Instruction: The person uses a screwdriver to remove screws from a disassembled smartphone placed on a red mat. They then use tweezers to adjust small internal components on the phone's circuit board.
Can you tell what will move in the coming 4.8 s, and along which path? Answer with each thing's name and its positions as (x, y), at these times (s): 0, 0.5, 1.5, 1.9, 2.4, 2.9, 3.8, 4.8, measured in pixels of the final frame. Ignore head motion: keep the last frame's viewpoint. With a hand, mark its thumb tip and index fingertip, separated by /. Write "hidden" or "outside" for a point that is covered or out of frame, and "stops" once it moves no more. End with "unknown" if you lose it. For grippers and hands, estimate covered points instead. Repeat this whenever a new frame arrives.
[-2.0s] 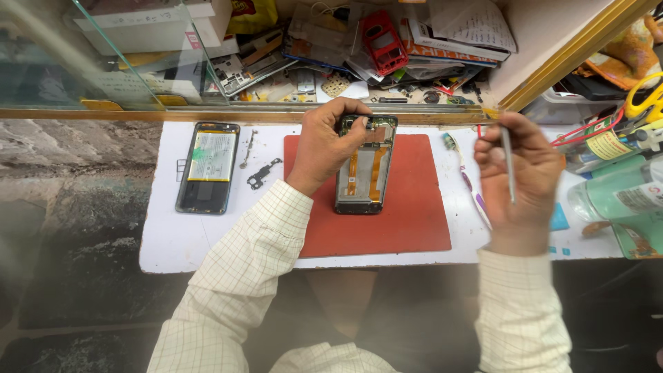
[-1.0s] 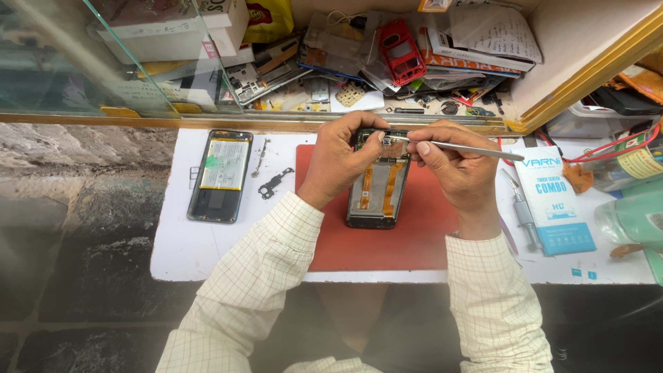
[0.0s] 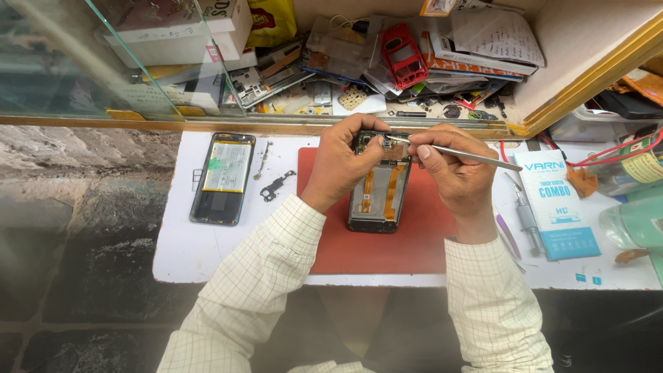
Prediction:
metal tweezers: (458, 153) (456, 155) (454, 167) (455, 165) (457, 163) (459, 162) (467, 138) (464, 151)
right hand: (419, 147)/(415, 137) (416, 148)/(411, 137) (416, 156)/(411, 150) (419, 156)/(414, 149) (421, 154)/(417, 146) (425, 157)/(420, 148) (445, 132)/(435, 131) (434, 142)/(432, 137)

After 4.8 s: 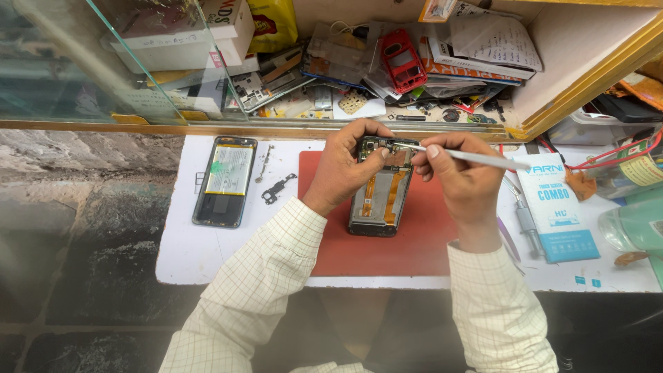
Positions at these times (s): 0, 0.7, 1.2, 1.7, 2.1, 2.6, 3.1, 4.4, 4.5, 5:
metal tweezers: (463, 155) (430, 200) (419, 200) (423, 196) (433, 197) (431, 188) (444, 188) (438, 174) (438, 175) (444, 173)
left hand: (385, 152)/(387, 137) (385, 153)/(389, 137) (384, 152)/(388, 138) (385, 143)/(387, 139) (383, 141)/(384, 138) (383, 142)/(384, 138) (378, 137)/(385, 136) (385, 136)/(384, 139) stops
right hand: (434, 146)/(431, 142) (408, 172)/(410, 165) (402, 173)/(405, 165) (405, 168)/(407, 163) (412, 173)/(412, 166) (408, 165)/(408, 158) (422, 164)/(420, 157) (411, 159)/(411, 148) stops

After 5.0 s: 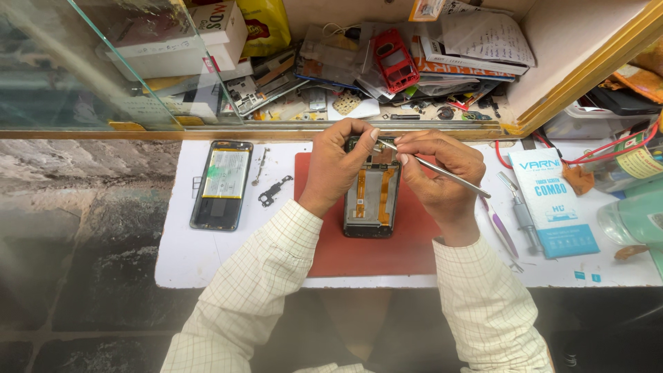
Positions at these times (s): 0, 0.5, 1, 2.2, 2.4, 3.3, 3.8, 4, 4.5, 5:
opened smartphone with exposed circuit board and orange flex cables: (371, 188) (371, 189) (376, 191) (372, 194) (371, 194) (379, 180) (381, 192) (378, 205) (375, 229) (364, 237)
metal tweezers: (435, 169) (428, 173) (444, 177) (423, 177) (422, 176) (426, 165) (423, 168) (413, 177) (423, 168) (465, 171)
left hand: (375, 133)/(375, 139) (378, 133)/(376, 138) (379, 135)/(369, 127) (373, 137)/(370, 143) (369, 136)/(373, 144) (351, 127)/(353, 144) (352, 152)/(351, 156) (342, 179)/(348, 165) (331, 219)/(328, 198) (330, 262)/(318, 205)
right hand: (402, 155)/(401, 148) (401, 158)/(398, 149) (415, 143)/(410, 132) (391, 153)/(393, 136) (391, 153)/(393, 137) (391, 161)/(389, 145) (389, 173)/(383, 157) (381, 186)/(372, 173) (407, 166)/(399, 157) (449, 190)/(458, 185)

